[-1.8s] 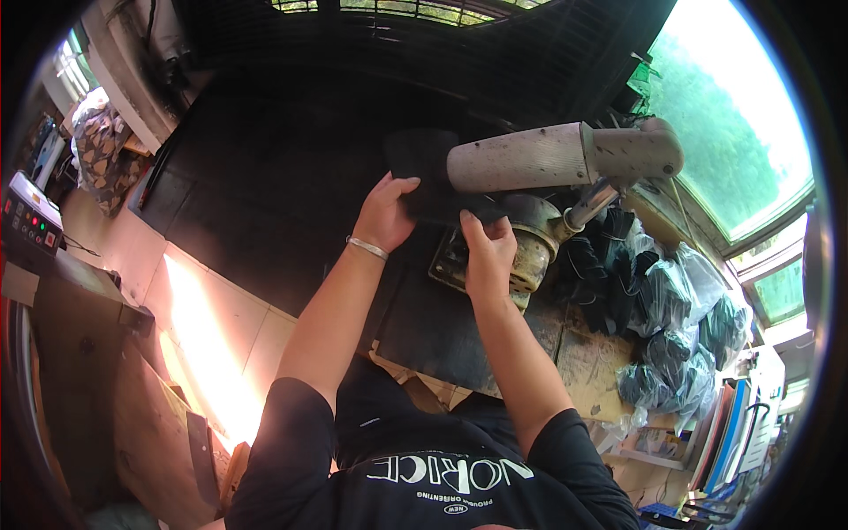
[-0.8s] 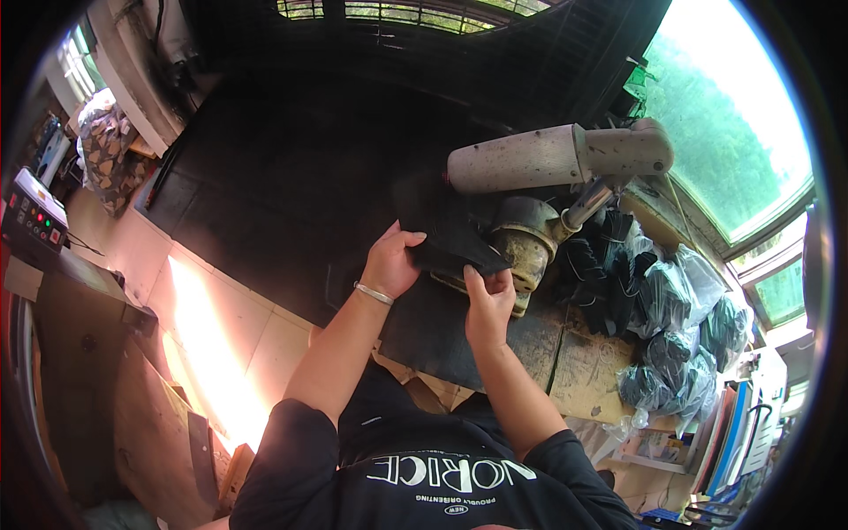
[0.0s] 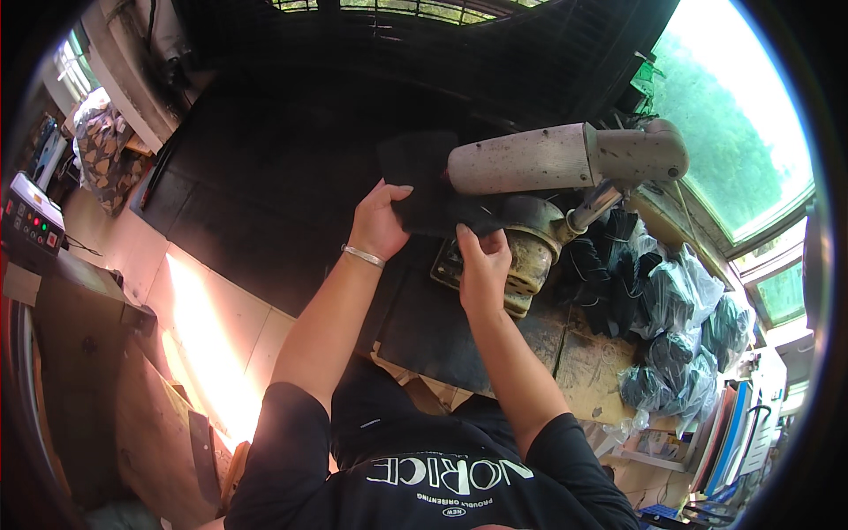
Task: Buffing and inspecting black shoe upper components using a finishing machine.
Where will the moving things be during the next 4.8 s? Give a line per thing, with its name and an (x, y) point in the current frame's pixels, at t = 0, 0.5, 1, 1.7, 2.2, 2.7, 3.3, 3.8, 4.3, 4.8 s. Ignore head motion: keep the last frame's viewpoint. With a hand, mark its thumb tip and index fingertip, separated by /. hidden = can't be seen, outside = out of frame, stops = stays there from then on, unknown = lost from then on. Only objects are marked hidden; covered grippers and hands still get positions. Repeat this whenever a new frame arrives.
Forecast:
stack of black shoe upper pieces: (428, 196) (434, 230) (435, 215) (426, 222) (430, 247) (435, 242) (452, 213) (447, 215) (443, 220) (436, 222)
left hand: (396, 186)/(405, 182) (401, 226)/(410, 226) (396, 209)/(405, 203) (382, 214)/(395, 201) (383, 234)/(401, 223) (409, 227)/(419, 214) (453, 212)/(457, 193) (445, 223)/(451, 194) (440, 233)/(444, 198) (431, 241)/(434, 208)
right hand: (463, 227)/(471, 218) (461, 263)/(476, 243) (460, 243)/(472, 229) (445, 255)/(463, 236) (447, 279)/(469, 254) (456, 263)/(465, 246) (458, 246)/(454, 227) (453, 251)/(450, 229) (451, 256)/(446, 234) (448, 260)/(439, 237)

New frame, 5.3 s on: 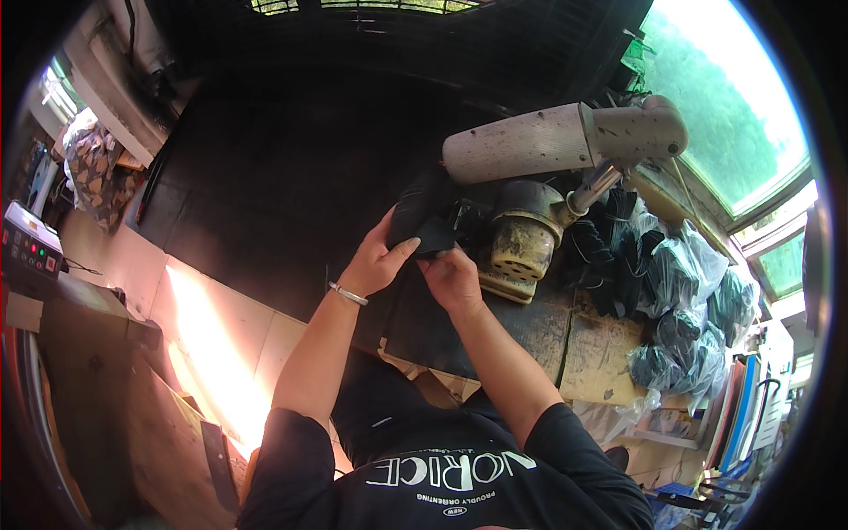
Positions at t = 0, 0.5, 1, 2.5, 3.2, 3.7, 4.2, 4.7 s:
stack of black shoe upper pieces: (423, 216) (424, 221) (428, 267) (504, 321) (497, 321) (482, 327) (474, 320) (471, 333)
left hand: (417, 244)/(414, 207) (420, 238)/(422, 217) (400, 246)/(408, 230) (486, 344)/(482, 291) (471, 343)/(473, 299) (477, 345)/(475, 299) (475, 339)/(467, 301) (474, 334)/(471, 317)
right hand: (443, 255)/(434, 231) (448, 258)/(439, 232) (468, 280)/(458, 261) (500, 349)/(491, 339) (484, 341)/(478, 343) (494, 345)/(495, 303) (494, 338)/(492, 300) (492, 335)/(483, 300)

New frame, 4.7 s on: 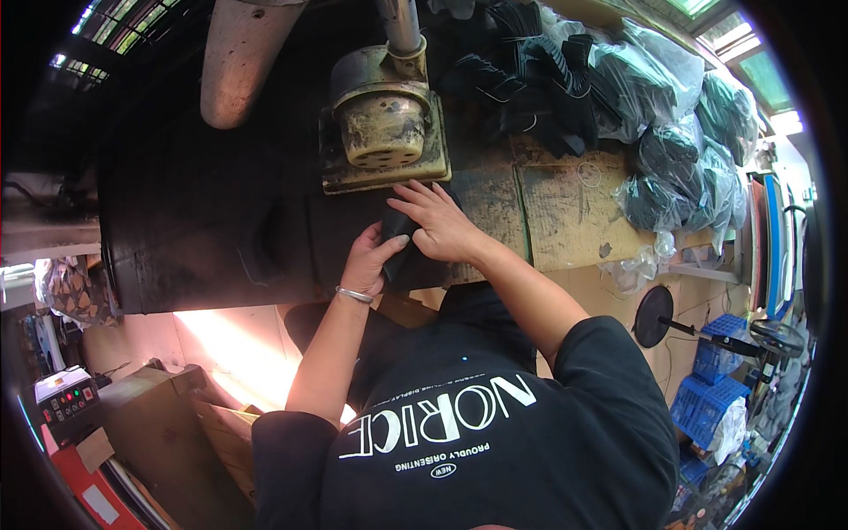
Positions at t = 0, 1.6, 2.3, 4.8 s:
stack of black shoe upper pieces: (400, 238) (227, 104) (221, 111) (214, 128)
left hand: (402, 239)/(398, 219) (248, 134)/(222, 110) (243, 142)/(218, 117) (233, 170)/(210, 142)
right hand: (423, 232)/(396, 198) (417, 252)/(403, 235) stops

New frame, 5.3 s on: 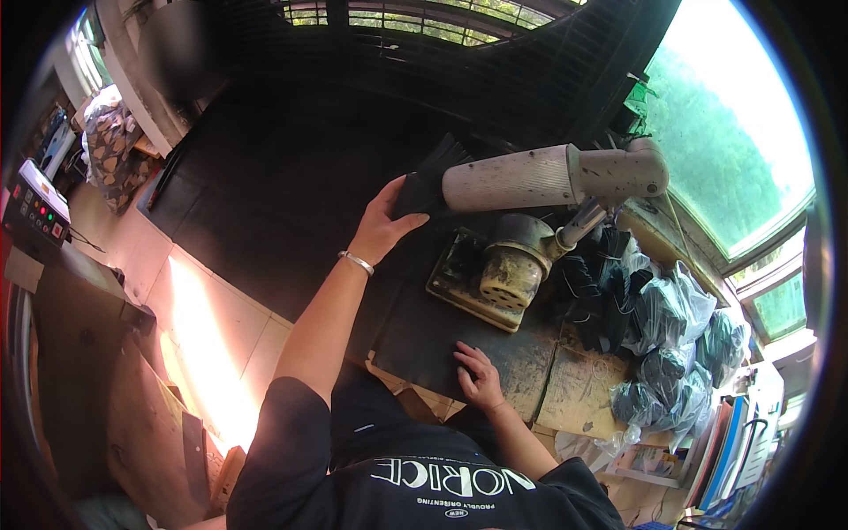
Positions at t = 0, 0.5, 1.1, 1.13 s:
stack of black shoe upper pieces: (427, 183) (427, 182) (413, 195) (412, 195)
left hand: (427, 221)/(416, 178) (428, 222)/(419, 179) (407, 238)/(396, 194) (405, 238)/(393, 195)

